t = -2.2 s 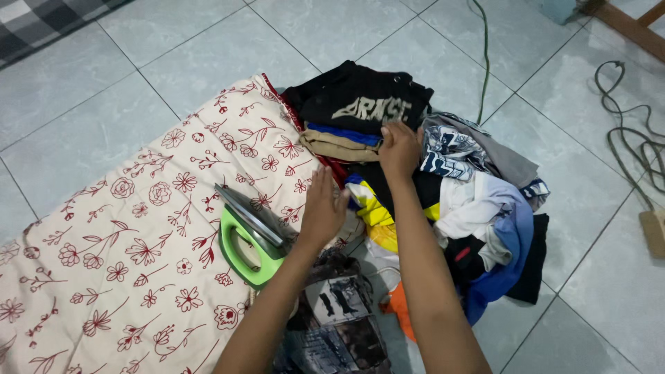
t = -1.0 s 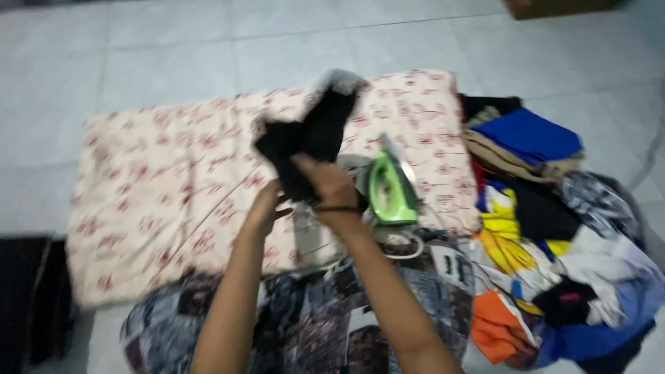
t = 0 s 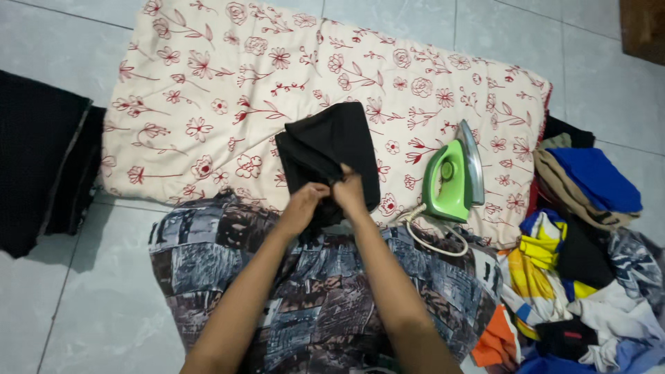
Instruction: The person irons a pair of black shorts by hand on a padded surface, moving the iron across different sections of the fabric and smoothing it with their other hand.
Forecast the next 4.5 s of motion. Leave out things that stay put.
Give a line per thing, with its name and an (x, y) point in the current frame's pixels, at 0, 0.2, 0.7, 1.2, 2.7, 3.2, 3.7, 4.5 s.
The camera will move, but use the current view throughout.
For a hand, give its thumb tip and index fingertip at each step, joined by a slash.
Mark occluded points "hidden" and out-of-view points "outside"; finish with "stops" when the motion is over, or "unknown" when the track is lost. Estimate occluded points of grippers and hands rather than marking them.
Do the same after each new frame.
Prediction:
black shorts with white lettering: (327, 156) (344, 161) (351, 119) (331, 153) (325, 165) (325, 164) (327, 167) (382, 41)
left hand: (317, 187)/(332, 192) (309, 176)/(271, 164) (277, 129)/(249, 103) (268, 150)/(252, 133) (254, 235)/(273, 232) (240, 227)/(253, 206) (288, 217)/(278, 197) (273, 97)/(277, 23)
right hand: (332, 176)/(330, 163) (395, 155)/(395, 150) (468, 135)/(477, 110) (375, 159)/(390, 133) (402, 174)/(403, 168) (400, 192)/(410, 190) (390, 195)/(405, 203) (526, 128)/(546, 130)

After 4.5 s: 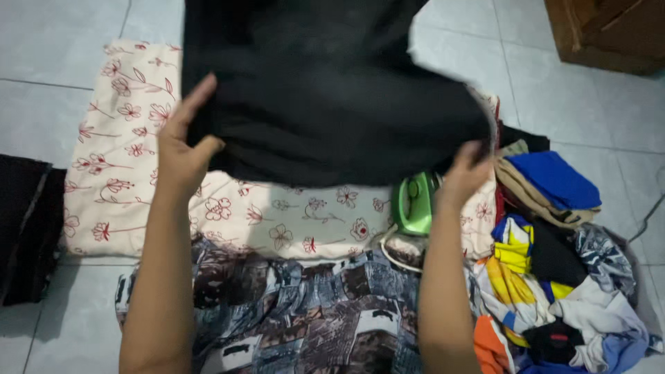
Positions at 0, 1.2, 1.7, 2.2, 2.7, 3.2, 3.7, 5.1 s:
black shorts with white lettering: (322, 83) (289, 148) (288, 144) (289, 143) (287, 144) (285, 146) (284, 145) (281, 141)
left hand: (220, 146)/(213, 81) (219, 212)/(205, 184) (218, 212)/(207, 185) (224, 211)/(207, 185) (223, 191)/(208, 186) (216, 180)/(206, 179) (221, 181)/(209, 178) (226, 176)/(219, 173)
right hand: (474, 145)/(493, 145) (384, 193)/(397, 181) (340, 174)/(343, 150) (382, 139)/(400, 126) (381, 141)/(400, 128) (344, 139)/(351, 133) (358, 135)/(353, 128) (334, 175)/(343, 154)

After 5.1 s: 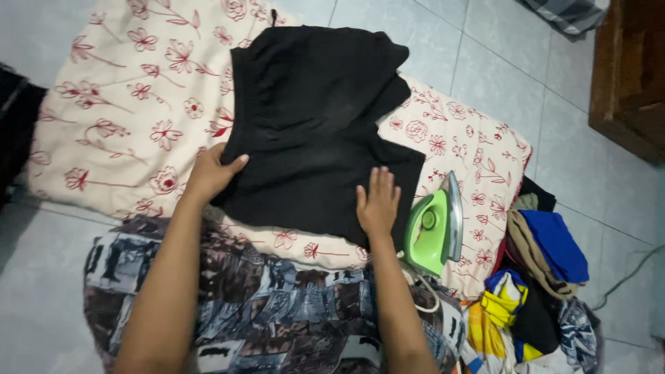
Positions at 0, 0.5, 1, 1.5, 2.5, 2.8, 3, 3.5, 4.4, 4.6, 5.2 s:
green clothes iron: (433, 228) (433, 228) (433, 228) (433, 228) (433, 228) (433, 228) (433, 228) (433, 228) (440, 229) (449, 247) (391, 217)
left hand: (247, 158)/(238, 150) (243, 171)/(228, 160) (247, 185)/(227, 153) (296, 211)/(292, 166) (302, 202)/(286, 155) (295, 206)/(300, 172) (300, 208)/(299, 175) (296, 209)/(278, 166) (283, 218)/(272, 184) stops
right hand: (359, 188)/(376, 168) (371, 226)/(407, 223) (384, 249)/(414, 230) (299, 186)/(305, 161) (370, 183)/(390, 169) (316, 193)/(323, 174) (298, 205)/(303, 181) (366, 206)/(384, 189) (404, 230)/(421, 223) (445, 243)/(462, 239) (403, 209)/(414, 194)

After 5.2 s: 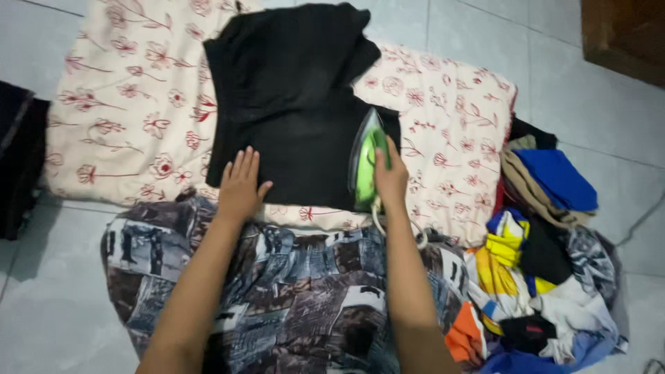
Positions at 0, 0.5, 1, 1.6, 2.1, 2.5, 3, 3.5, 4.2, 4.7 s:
green clothes iron: (370, 162) (371, 174) (361, 177) (364, 165) (359, 163) (353, 161) (340, 163) (332, 158) (325, 175) (329, 175)
right hand: (380, 152)/(389, 137) (379, 171)/(393, 160) (362, 177)/(369, 158) (374, 159)/(384, 150) (362, 146)/(375, 139) (360, 154)/(365, 142) (347, 157)/(353, 144) (336, 149)/(346, 137) (326, 169)/(330, 151) (329, 170)/(337, 148)

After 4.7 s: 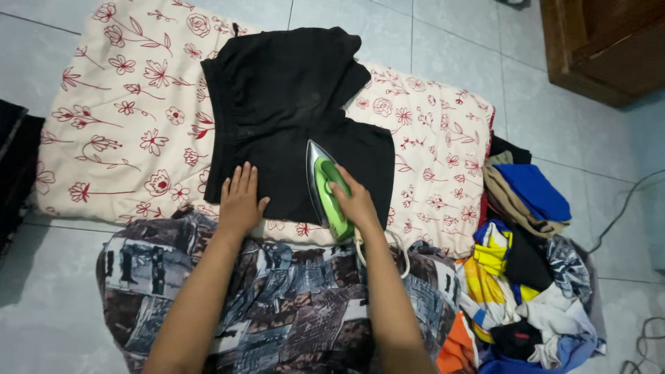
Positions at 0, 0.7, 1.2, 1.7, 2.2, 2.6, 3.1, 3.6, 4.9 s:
green clothes iron: (329, 191) (333, 191) (339, 186) (346, 186) (355, 184) (358, 187) (360, 180) (364, 168) (362, 179)
right hand: (329, 186)/(336, 165) (341, 188)/(351, 171) (347, 176)/(354, 162) (350, 174)/(356, 161) (361, 174)/(366, 159) (364, 176)/(367, 162) (369, 170)/(374, 158) (373, 158)/(383, 146) (374, 173)/(381, 160)

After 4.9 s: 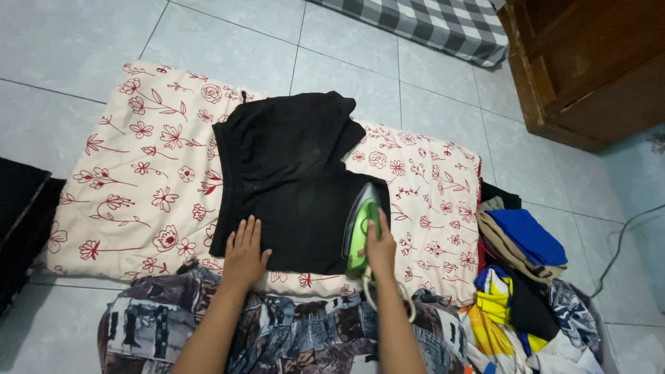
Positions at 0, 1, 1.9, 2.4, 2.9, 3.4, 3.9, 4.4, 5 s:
green clothes iron: (362, 230) (365, 231) (361, 232) (364, 235) (357, 240) (337, 243) (309, 229) (288, 238) (279, 240)
left hand: (270, 252)/(259, 222) (270, 253)/(258, 223) (270, 252)/(258, 222) (269, 252)/(258, 222) (269, 252)/(258, 222) (269, 251)/(257, 222) (248, 229)/(235, 211) (227, 211)/(219, 208) (232, 201)/(229, 197)
right hand: (372, 224)/(378, 211) (371, 223)/(380, 212) (367, 228)/(372, 214) (372, 232)/(379, 220) (364, 236)/(371, 223) (345, 234)/(349, 220) (315, 216)/(319, 201) (290, 234)/(291, 216) (284, 237)/(281, 216)

